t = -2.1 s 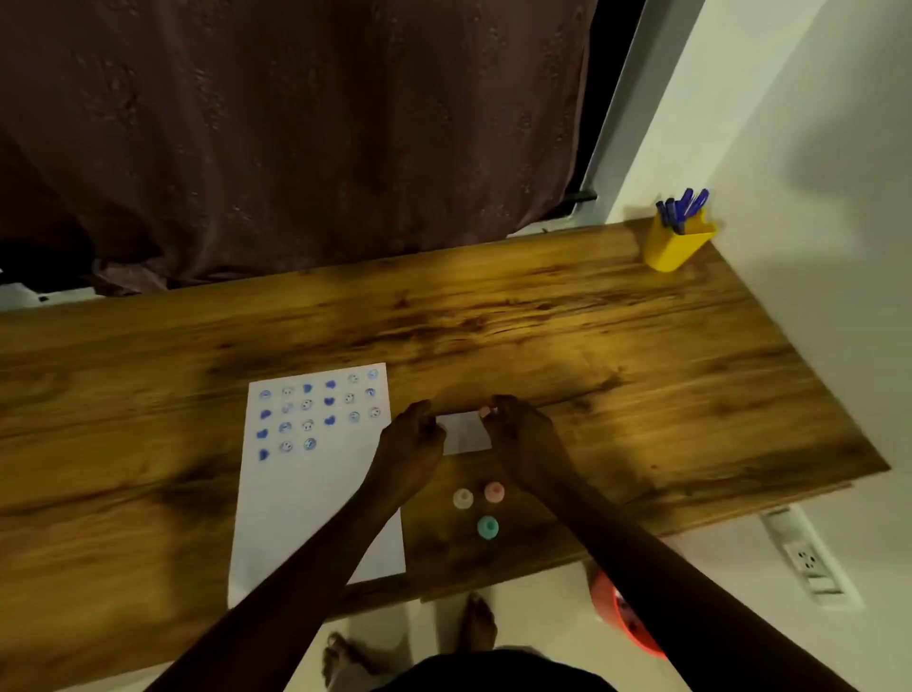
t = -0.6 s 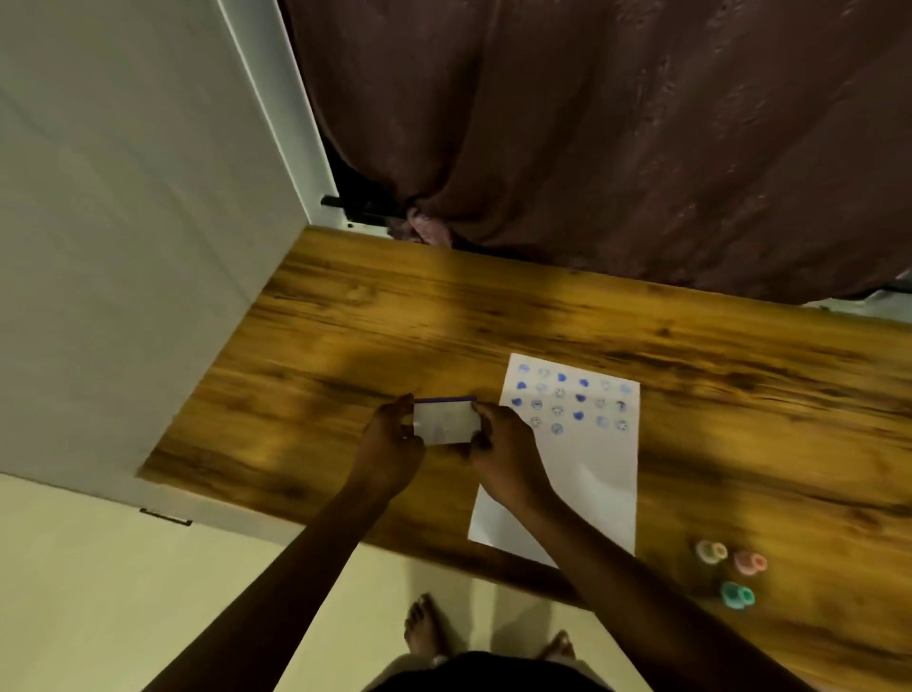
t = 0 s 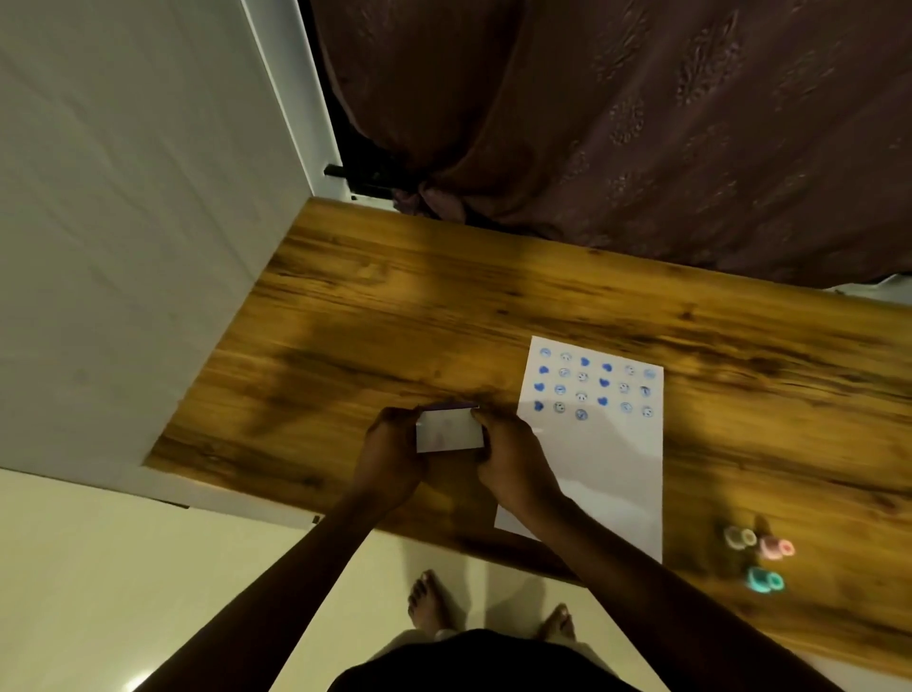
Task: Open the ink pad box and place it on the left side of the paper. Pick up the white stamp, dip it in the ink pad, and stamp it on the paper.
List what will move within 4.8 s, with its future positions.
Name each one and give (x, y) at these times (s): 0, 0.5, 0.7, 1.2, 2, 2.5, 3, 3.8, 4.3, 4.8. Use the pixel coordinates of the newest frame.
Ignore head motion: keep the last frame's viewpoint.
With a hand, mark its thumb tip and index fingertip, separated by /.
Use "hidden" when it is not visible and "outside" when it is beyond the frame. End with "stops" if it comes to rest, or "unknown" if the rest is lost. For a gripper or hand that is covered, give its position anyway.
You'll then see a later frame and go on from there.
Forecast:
white stamp: (740, 538) (740, 538) (740, 538) (740, 538) (740, 538) (740, 538) (740, 538) (740, 538) (731, 486) (670, 468)
left hand: (429, 447)/(425, 414) (421, 461)/(425, 415) (417, 453)/(421, 417) (417, 437)/(423, 419) (401, 413)/(419, 418) (404, 409)/(416, 410) (532, 418)/(535, 416) (702, 520)/(705, 507) (722, 506)/(739, 471) (660, 480)/(678, 440)
right hand: (473, 450)/(476, 407) (477, 441)/(474, 407) (477, 436)/(472, 407) (480, 421)/(472, 408) (480, 399)/(481, 387) (478, 400)/(484, 393) (577, 421)/(580, 413) (745, 538)/(750, 521) (752, 488)/(754, 493) (689, 464)/(677, 459)

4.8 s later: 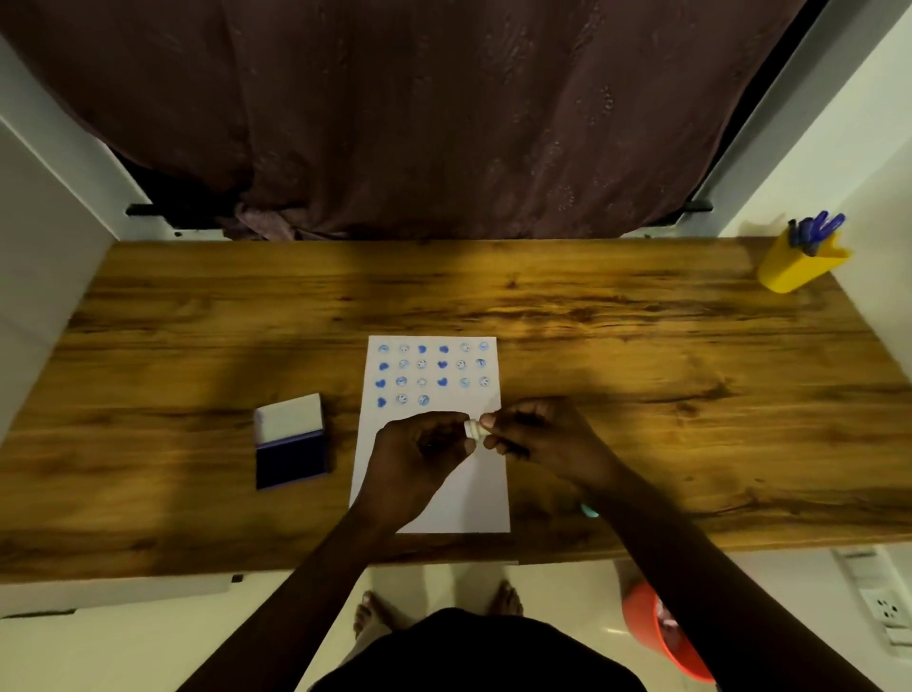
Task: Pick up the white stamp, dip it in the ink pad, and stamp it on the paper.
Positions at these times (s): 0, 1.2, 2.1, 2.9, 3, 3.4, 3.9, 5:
white stamp: (477, 429) (296, 446) (302, 441) (440, 394) (440, 394) (438, 400) (448, 367) (527, 430)
white stamp cap: (469, 429) (194, 476) (214, 458) (287, 455) (288, 452) (306, 443) (334, 436) (512, 430)
left hand: (470, 443)/(466, 403) (203, 485)/(198, 472) (221, 468)/(217, 454) (294, 470)/(278, 443) (295, 466)/(281, 439) (312, 458)/(303, 433) (344, 448)/(335, 429) (514, 445)/(521, 412)
right hand: (488, 422)/(484, 419) (299, 450)/(305, 435) (295, 443)/(311, 428) (435, 395)/(448, 389) (435, 395)/(449, 388) (434, 404)/(447, 390) (446, 367)/(458, 374) (530, 438)/(523, 426)

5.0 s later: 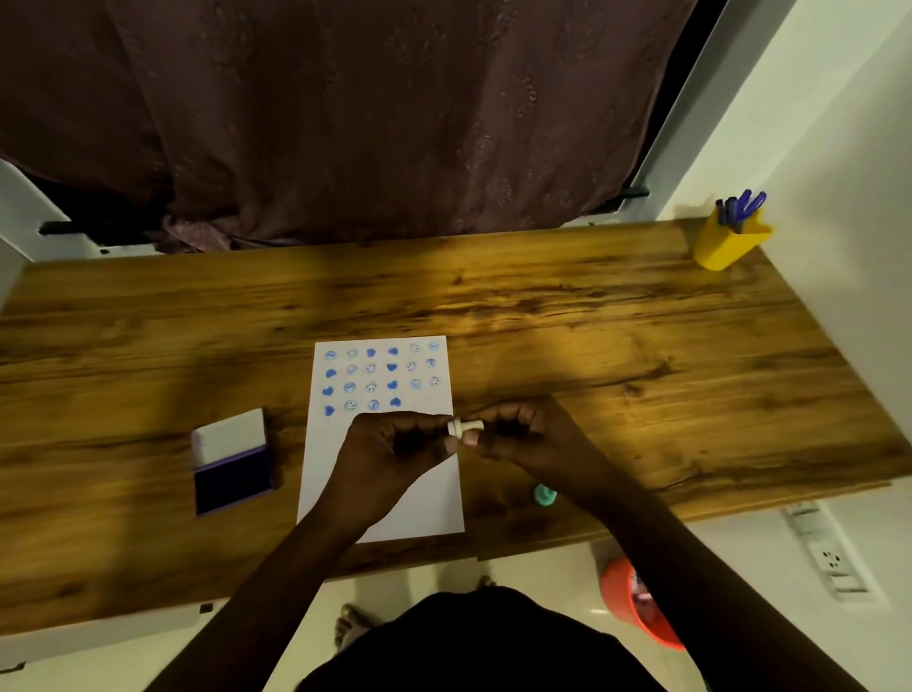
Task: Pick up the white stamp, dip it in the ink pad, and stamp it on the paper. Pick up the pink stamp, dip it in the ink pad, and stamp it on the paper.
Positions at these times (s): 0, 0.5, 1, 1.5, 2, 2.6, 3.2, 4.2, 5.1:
white stamp: (466, 427) (529, 385) (533, 370) stops
pink stamp: hidden (560, 459) (560, 459) (536, 442) (513, 426) (398, 430) (269, 445) (205, 493) (208, 462)
pink stamp cap: hidden hidden hidden hidden hidden (389, 431) (182, 463) (92, 509) (146, 486)
left hand: (454, 442)/(456, 409) (492, 428)/(493, 409) (482, 431)/(487, 404) (492, 437)/(499, 422) (487, 440)/(490, 410) (391, 441)/(381, 396) (182, 473)/(186, 456) (91, 515)/(96, 499) (149, 489)/(154, 469)
right hand: (471, 434)/(465, 422) (527, 390)/(534, 383) (534, 378)/(535, 362) (538, 457)/(560, 438) (517, 420)/(529, 432) (403, 427)/(404, 421) (258, 448)/(277, 433) (217, 496)/(221, 479) (202, 467)/(225, 461)

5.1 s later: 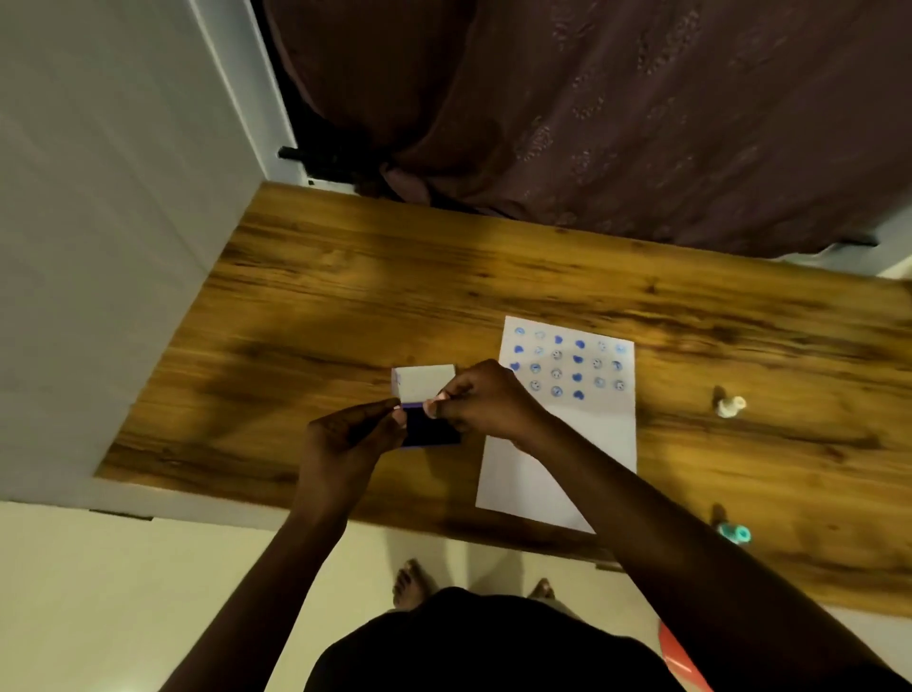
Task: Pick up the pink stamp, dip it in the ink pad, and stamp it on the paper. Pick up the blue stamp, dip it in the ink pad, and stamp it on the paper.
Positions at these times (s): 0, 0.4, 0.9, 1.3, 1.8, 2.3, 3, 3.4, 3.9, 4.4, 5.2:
pink stamp: (433, 405) (598, 396) (608, 396) (601, 396) (603, 395) (652, 379) (725, 456) (752, 464) (788, 427) (762, 412) (762, 413)
pink stamp cap: (398, 412) (485, 415) (516, 414) (521, 413) (529, 416) (567, 427) (708, 451) (738, 459) hidden hidden hidden
left hand: (399, 416)/(406, 399) (488, 426)/(487, 408) (518, 421)/(525, 406) (521, 418)/(527, 401) (530, 422)/(531, 402) (570, 439)/(569, 413) (699, 465)/(735, 425) (733, 471)/(753, 444) (732, 461)/(745, 437) (718, 472)/(731, 450) (715, 486)/(728, 468)
right hand: (427, 408)/(438, 407) (591, 394)/(603, 407) (606, 388)/(614, 390) (591, 399)/(605, 386) (595, 400)/(609, 384) (656, 383)/(650, 392) (722, 465)/(710, 447) (760, 466)/(738, 460) (787, 426)/(793, 432) (762, 416)/(762, 407) (743, 531)/(755, 512)

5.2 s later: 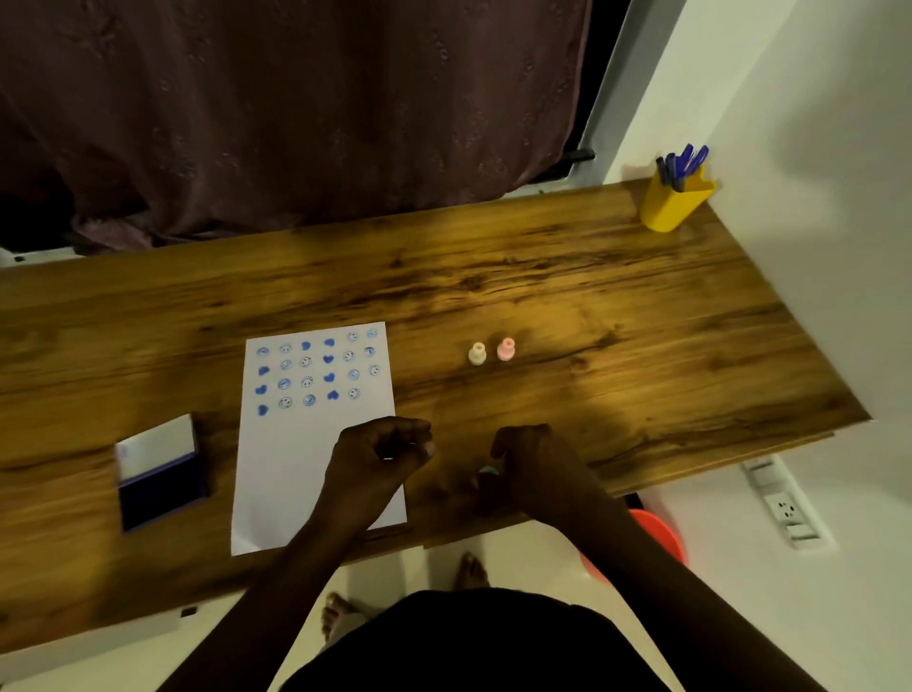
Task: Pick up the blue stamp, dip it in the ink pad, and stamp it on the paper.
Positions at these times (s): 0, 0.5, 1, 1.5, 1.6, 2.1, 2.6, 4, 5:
teal-blue stamp: (489, 472) (448, 450) (350, 448) (236, 451) (210, 462) (178, 484) (185, 488) (377, 381) (379, 380)
teal-blue stamp cap: hidden hidden (333, 452) (124, 486) (81, 504) (10, 536) (35, 519) (227, 452) (248, 443)
left hand: (430, 445)/(432, 424) (422, 457)/(422, 425) (326, 459)/(317, 423) (131, 499)/(125, 472) (85, 516)/(83, 490) (14, 552)/(14, 528) (41, 531)/(40, 511) (229, 465)/(228, 445) (247, 456)/(248, 435)
right hand: (480, 473)/(497, 448) (453, 442)/(459, 438) (352, 449)/(349, 435) (219, 464)/(229, 440) (190, 476)/(201, 456) (160, 495)/(166, 470) (178, 505)/(182, 484) (365, 383)/(380, 376) (363, 385)/(382, 369)

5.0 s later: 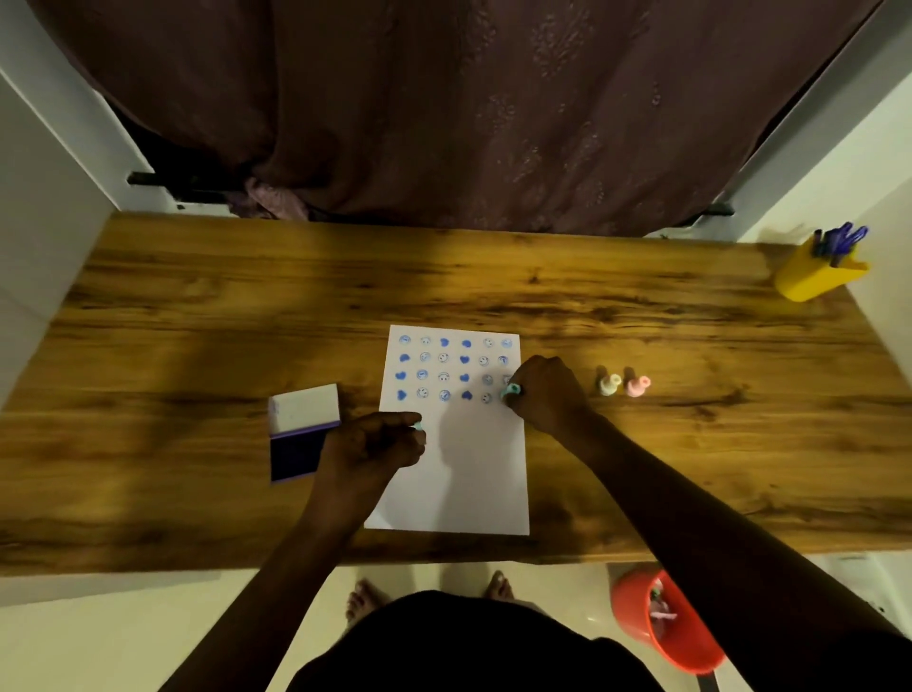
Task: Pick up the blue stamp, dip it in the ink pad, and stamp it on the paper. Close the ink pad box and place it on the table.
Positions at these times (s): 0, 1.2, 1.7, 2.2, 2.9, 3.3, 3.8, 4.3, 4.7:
teal-blue stamp: (512, 390) (611, 442) (635, 439) (636, 403) (630, 405) stops
teal-blue stamp cap: (418, 427) (595, 441) (621, 438) hidden hidden hidden hidden hidden hidden
left hand: (418, 439)/(417, 419) (588, 442)/(608, 418) (614, 453)/(621, 421) (589, 448)/(599, 428) (544, 441)/(548, 421) (447, 428)/(449, 409) (279, 437)/(281, 423) (249, 441)/(260, 427) (262, 438)/(274, 434)
right hand: (502, 392)/(517, 380) (610, 449)/(600, 433) (636, 442)/(628, 435) (637, 406)/(635, 388) (632, 396)/(634, 390) (522, 382)/(518, 375) (377, 399)/(380, 399) (332, 401)/(337, 402) (330, 402)/(337, 407)

